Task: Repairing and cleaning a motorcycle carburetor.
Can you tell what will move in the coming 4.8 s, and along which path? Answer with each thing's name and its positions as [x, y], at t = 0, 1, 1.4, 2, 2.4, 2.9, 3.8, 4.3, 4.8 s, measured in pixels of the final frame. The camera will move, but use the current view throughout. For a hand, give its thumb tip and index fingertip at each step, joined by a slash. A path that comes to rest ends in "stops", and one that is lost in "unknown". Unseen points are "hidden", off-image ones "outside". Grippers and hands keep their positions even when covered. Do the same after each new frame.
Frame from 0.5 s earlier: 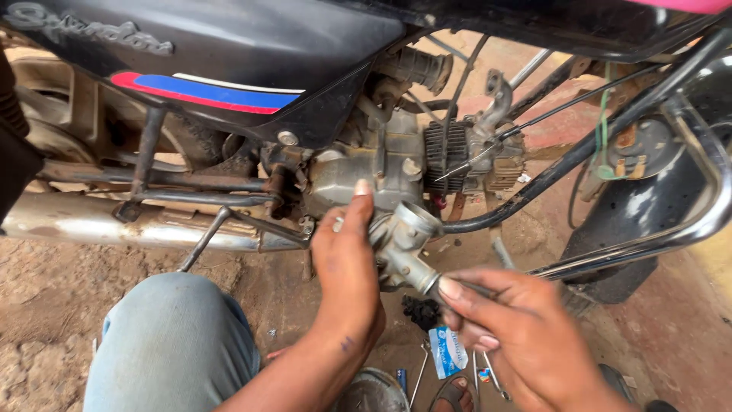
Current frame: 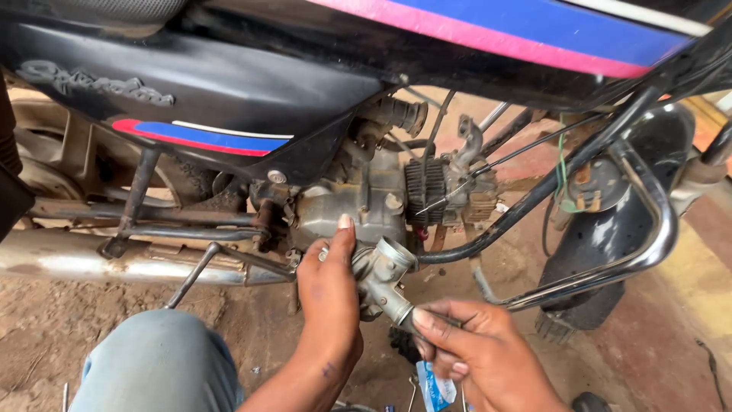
metal carburetor: [379, 278] [404, 269] [409, 282] [410, 285] [409, 287] [406, 286] [429, 313] [423, 291] [464, 313]
rolled dark sandpaper: [435, 323] [477, 316] [461, 319] [465, 324] [463, 316] [464, 321] [562, 357] [575, 332] [603, 281]
left hand: [343, 223]/[359, 243] [394, 231]/[403, 244] [395, 231]/[405, 259] [407, 230]/[413, 255] [402, 234]/[411, 269] [392, 224]/[410, 267] [398, 229]/[432, 268] [373, 210]/[450, 259] [413, 243]/[492, 297]
right hand: [420, 322]/[418, 323] [461, 324]/[451, 312] [461, 315]/[446, 314] [466, 330]/[460, 317] [447, 334]/[443, 316] [506, 359]/[485, 321] [578, 370]/[568, 346] unknown

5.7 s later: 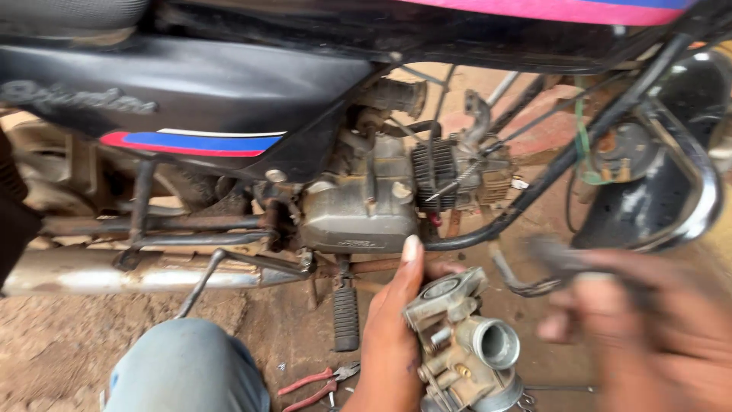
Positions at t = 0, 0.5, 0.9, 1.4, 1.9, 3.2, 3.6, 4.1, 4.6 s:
metal carburetor: [463, 349] [460, 338] [455, 337] [462, 343] [460, 341] [457, 339] [451, 331] [428, 331] [435, 324]
rolled dark sandpaper: [578, 265] [590, 355] [591, 326] [582, 365] [612, 322] [531, 350] [531, 366] [486, 364] [505, 351]
left hand: [406, 251]/[459, 275] [412, 232]/[461, 263] [410, 235]/[454, 267] [418, 238]/[460, 277] [422, 240]/[462, 278] [425, 239]/[461, 277] [441, 243]/[454, 282] [434, 248]/[409, 279] [433, 245]/[408, 277]
right hand: [592, 279]/[576, 280] [703, 338]/[670, 317] [626, 325]/[597, 317] [612, 385]/[596, 344] [661, 330]/[631, 290] [567, 374]/[550, 345] [538, 395]/[544, 352] [503, 370]/[507, 346] [477, 360]/[471, 355]

